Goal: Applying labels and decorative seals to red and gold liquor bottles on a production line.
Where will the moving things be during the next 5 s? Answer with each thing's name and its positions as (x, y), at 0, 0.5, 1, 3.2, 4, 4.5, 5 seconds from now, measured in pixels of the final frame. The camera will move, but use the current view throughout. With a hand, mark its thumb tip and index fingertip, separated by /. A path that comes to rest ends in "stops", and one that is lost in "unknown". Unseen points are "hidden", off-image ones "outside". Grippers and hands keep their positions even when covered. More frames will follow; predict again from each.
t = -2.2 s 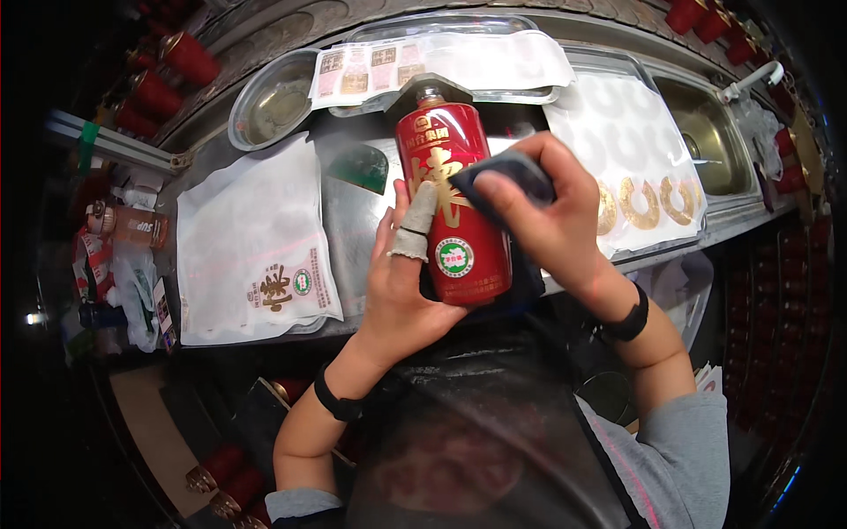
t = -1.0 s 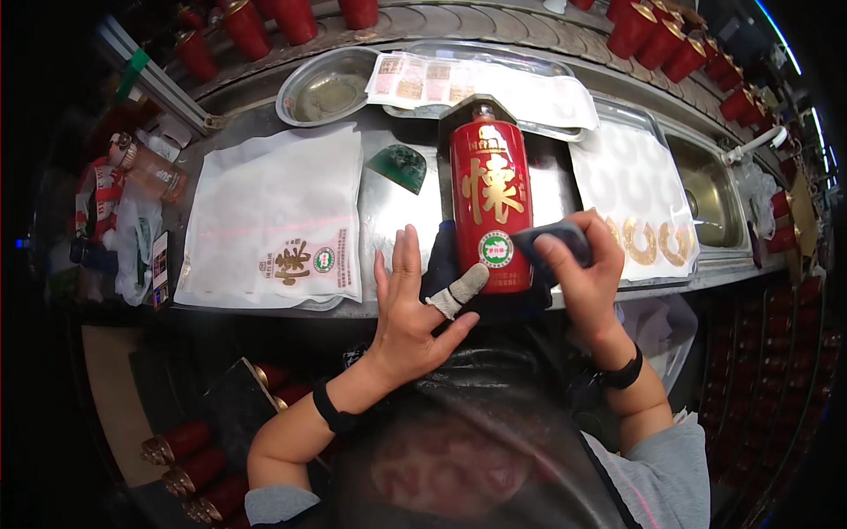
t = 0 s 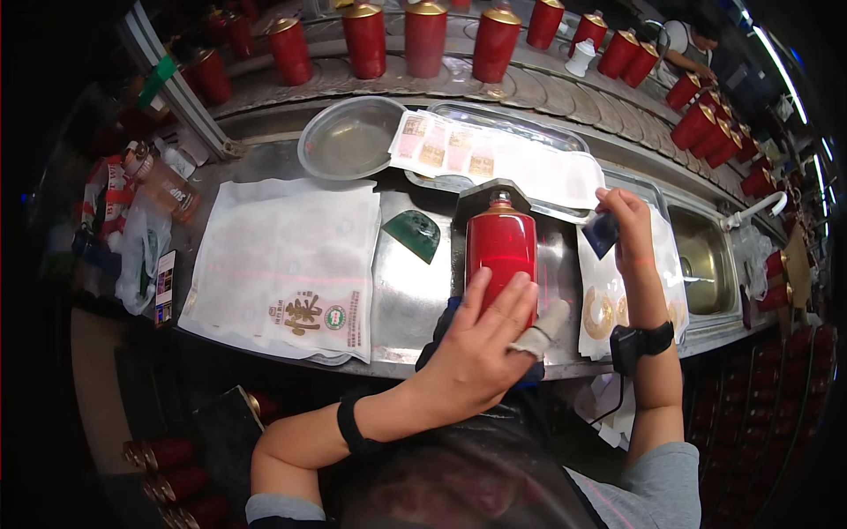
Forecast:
red bottle with gold shoulder: (500, 264) (502, 287) stops
dark blue scraper: (600, 234) (545, 184) (566, 202) (600, 342) (566, 308) (558, 320) hidden
square gold character decal: (482, 164) (482, 164) (496, 159) (553, 295) (511, 263) stops
left hand: (513, 359)/(545, 311) (478, 383)/(480, 295) (465, 370)/(457, 287) (497, 363)/(487, 282) (493, 376)/(472, 277) (505, 325)/(502, 251) (502, 322)/(460, 233)
right hand: (599, 192)/(601, 207) (509, 155)/(500, 141) (523, 173)/(526, 167) (566, 289)/(570, 279) (541, 264)/(543, 242) (516, 313)/(522, 257) (532, 282)/(543, 237)

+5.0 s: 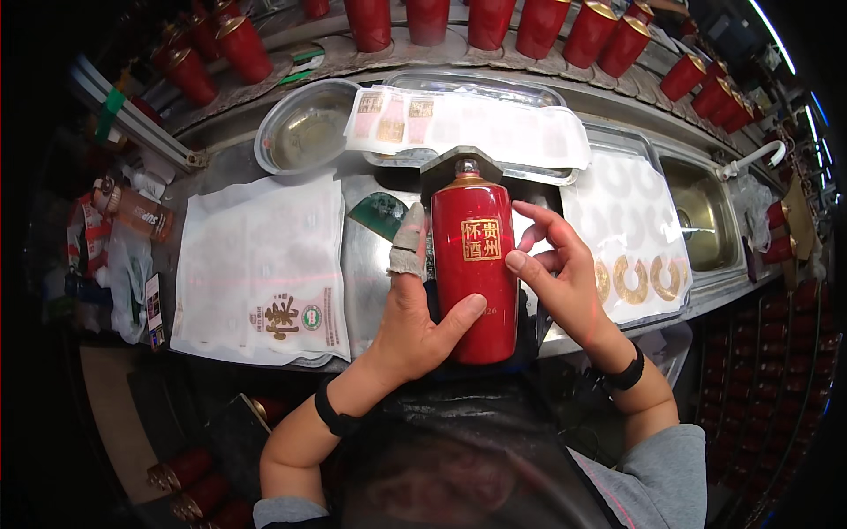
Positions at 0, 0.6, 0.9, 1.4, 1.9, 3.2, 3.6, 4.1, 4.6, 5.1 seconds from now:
dark blue scraper: hidden hidden hidden hidden hidden (480, 264) (463, 184) (483, 259) (504, 288) (543, 256)
right hand: (510, 257)/(519, 205) (491, 245)/(513, 205) (490, 247)/(513, 205) (491, 247)/(513, 203) (496, 245)/(513, 204) (506, 275)/(494, 267) (477, 215)/(459, 194) (497, 266)/(502, 266) (515, 290)/(512, 286) (537, 247)/(550, 237)

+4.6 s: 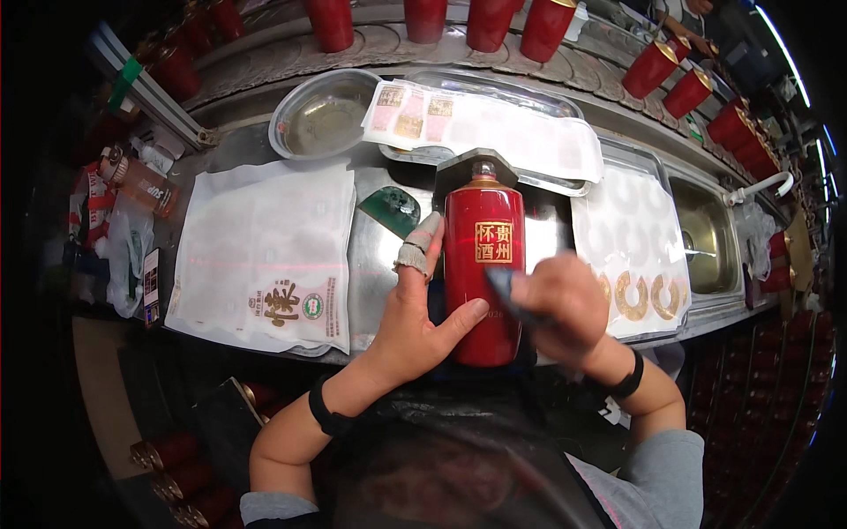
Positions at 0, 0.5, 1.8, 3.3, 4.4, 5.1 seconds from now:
red bottle with gold shoulder: (484, 268) (487, 268) (487, 273) (495, 284) (361, 411) outside
dark blue scraper: (510, 291) (550, 263) (476, 361) (557, 251) hidden hidden
square gold character decal: (494, 242) (494, 242) (494, 242) (481, 243) (351, 413) hidden
left hand: (479, 305)/(428, 220) (486, 278)/(494, 218) (449, 310)/(435, 242) (453, 201)/(449, 177) (259, 339)/(263, 338) outside
right hand: (520, 294)/(519, 289) (544, 253)/(558, 244) (499, 369)/(491, 369) (553, 239)/(559, 214) (472, 400)/(425, 366) (343, 387)/(274, 364)

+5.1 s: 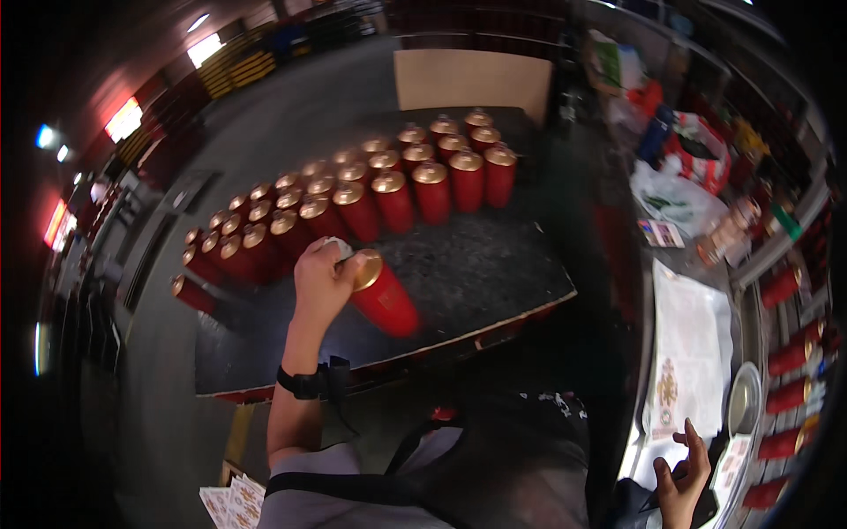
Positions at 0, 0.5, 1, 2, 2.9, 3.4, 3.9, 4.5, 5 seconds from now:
red bottle with gold shoulder: (381, 295) (235, 298) (229, 281) hidden hidden hidden hidden hidden hidden
red bottle with gold shoulder: hidden hidden hidden hidden (803, 303) (803, 303) (803, 303) (794, 352) (790, 371)
left hand: (360, 258)/(347, 258) (214, 272)/(209, 279) (210, 262)/(206, 266) (517, 308)/(575, 265) (625, 342)/(682, 419) unknown
right hand: (662, 460)/(690, 421) (655, 401)/(666, 367) (666, 417)/(682, 389) (667, 487)/(681, 474) outside outside (657, 523)/(671, 515) outside outside

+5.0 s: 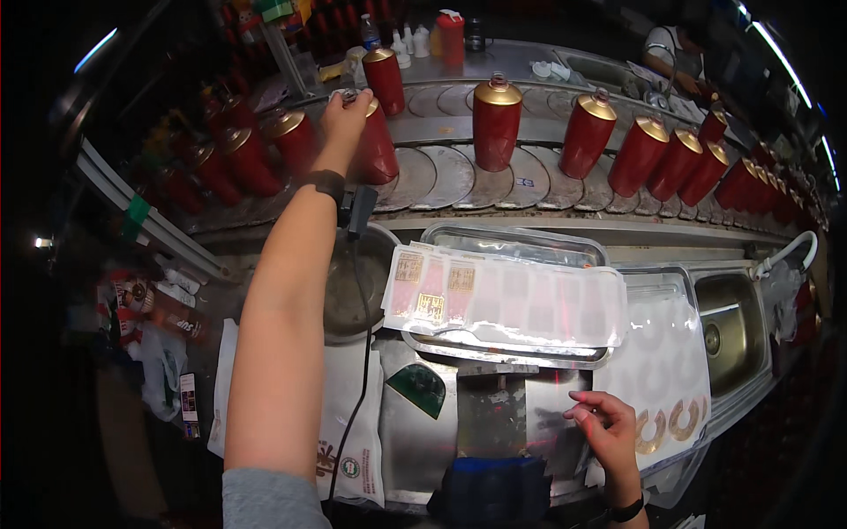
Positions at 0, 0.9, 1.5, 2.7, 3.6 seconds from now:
dark blue scraper: (584, 452) (552, 520) outside (654, 448) (662, 333)
red bottle with gold shoulder: (373, 143) (277, 385) (336, 402) (385, 455) (394, 470)
gold C-shaped collar decal: (614, 434) (614, 434) (614, 434) (615, 414) (625, 323)
left hand: (377, 92)/(356, 97) (184, 352)/(218, 348) (265, 372)/(310, 369) (430, 504)/(374, 444) (433, 511)/(376, 448)
right hand: (580, 414)/(575, 397) (517, 488)/(498, 470) outside/(437, 422) (635, 424)/(651, 414) (639, 313)/(653, 297)

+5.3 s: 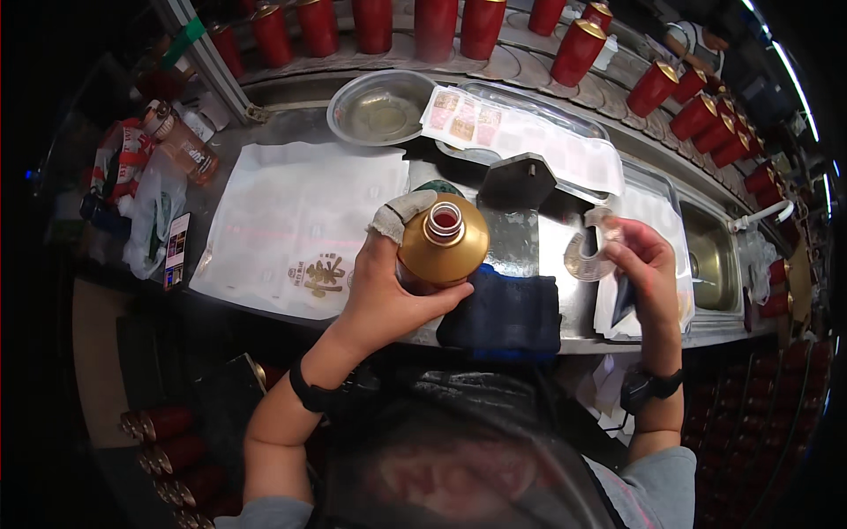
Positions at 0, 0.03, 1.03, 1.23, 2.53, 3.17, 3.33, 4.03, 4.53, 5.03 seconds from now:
red bottle with gold shoulder: (442, 246) (441, 245) (432, 250) (436, 246) (413, 224) stops
gold C-shaped collar decal: (590, 247) (583, 247) (428, 250) (430, 243) (398, 201) (392, 199) (394, 201) (398, 205) (391, 209) (393, 214)
left hand: (458, 293)/(426, 202) (459, 291)/(422, 201) (405, 259)/(399, 240) (417, 254)/(402, 227) (395, 227)/(389, 174) (392, 226)/(387, 172) (393, 229)/(389, 175) (387, 217)/(389, 176) (384, 209)/(392, 176) (385, 217)/(392, 177)
right hand: (616, 244)/(612, 222) (606, 246)/(602, 221) (484, 253)/(490, 206) (480, 230)/(486, 193) (443, 226)/(448, 179) (427, 232)/(435, 186) (429, 233)/(440, 188) (430, 229)/(440, 190) (434, 225)/(444, 193) (440, 229)/(450, 192)

